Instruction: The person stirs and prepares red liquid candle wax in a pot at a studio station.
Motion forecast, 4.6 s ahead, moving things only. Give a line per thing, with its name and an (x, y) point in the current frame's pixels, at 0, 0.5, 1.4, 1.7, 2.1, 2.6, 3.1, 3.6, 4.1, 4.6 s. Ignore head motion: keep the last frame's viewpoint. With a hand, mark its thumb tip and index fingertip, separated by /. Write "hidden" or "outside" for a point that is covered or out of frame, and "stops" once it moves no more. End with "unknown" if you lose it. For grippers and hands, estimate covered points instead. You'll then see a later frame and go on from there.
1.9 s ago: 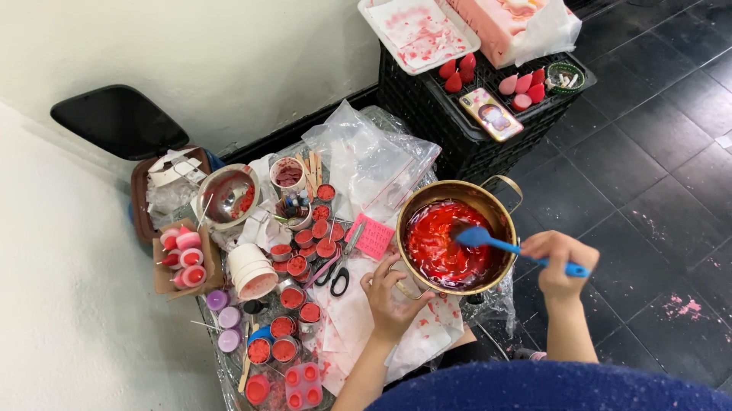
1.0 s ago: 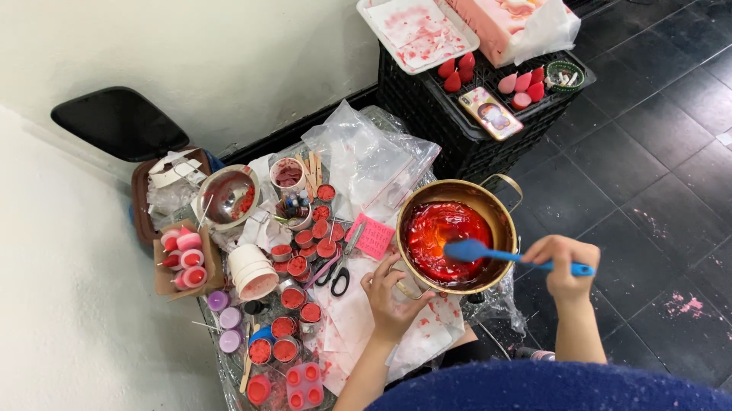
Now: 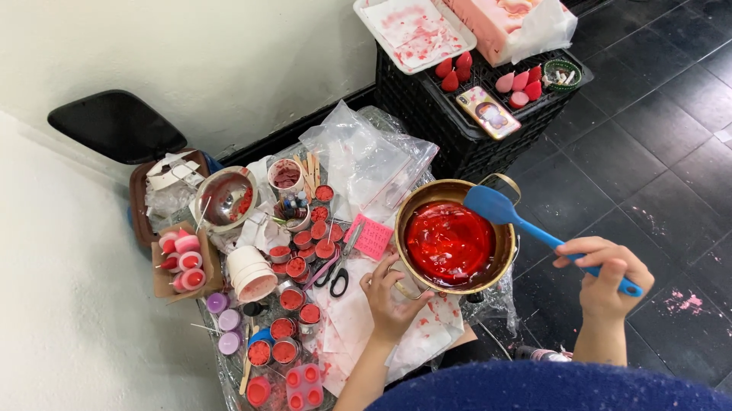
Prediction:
blue silicone spatula: (544, 236) (561, 234) (488, 238) (484, 241) (484, 241) (484, 241) (484, 241) (499, 247) (464, 214) (506, 244)
left hand: (434, 294)/(402, 275) (434, 294)/(402, 275) (435, 287)/(401, 275) (436, 287)/(402, 272) (436, 286)/(402, 270) (435, 286)/(403, 271) (438, 290)/(404, 277) (447, 307)/(449, 295) (443, 304)/(448, 295) (442, 303)/(447, 295)
right hand: (616, 263)/(577, 262) (633, 277)/(598, 267) (528, 242)/(535, 239) (490, 288)/(514, 266) (457, 285)/(500, 281) (461, 288)/(506, 279) (511, 266)/(519, 243) (528, 259)/(536, 255) (474, 237)/(475, 226) (531, 254)/(526, 255)

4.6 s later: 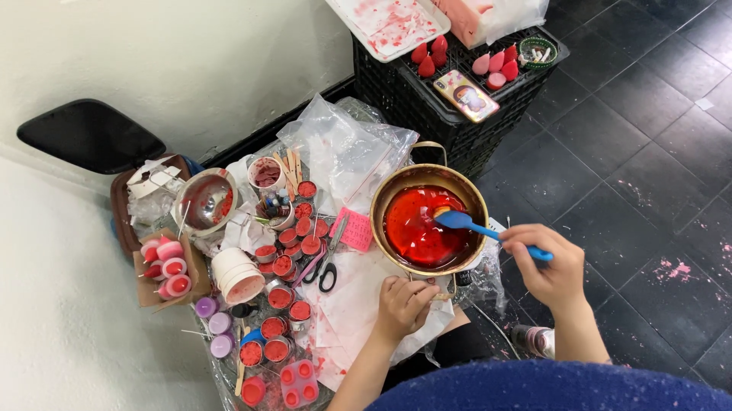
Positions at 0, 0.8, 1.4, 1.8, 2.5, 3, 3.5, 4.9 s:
blue silicone spatula: (489, 233) (500, 200) (500, 223) (506, 207) (503, 220) (496, 231) (488, 238) (486, 234)
brass two-handled pot: (429, 220) (430, 221) (431, 221) (430, 220) (432, 220) (445, 227) stops
black-handled scissors: (327, 259) (327, 259) (327, 259) (327, 259) (327, 259) (327, 259) (337, 257) (315, 219)
left hand: (432, 296)/(436, 288) (429, 295)/(435, 287) (428, 294)/(434, 287) (427, 296)/(432, 286) (429, 295)/(431, 286) (407, 286)/(403, 278) (349, 285)/(334, 277) (321, 263)/(317, 260)
right hand: (515, 241)/(511, 242) (534, 207)/(525, 205) (537, 223)/(527, 219) (525, 211)/(532, 206) (517, 224)/(525, 220) (524, 244)/(527, 240) (534, 257)/(521, 257) (533, 253)/(521, 256)

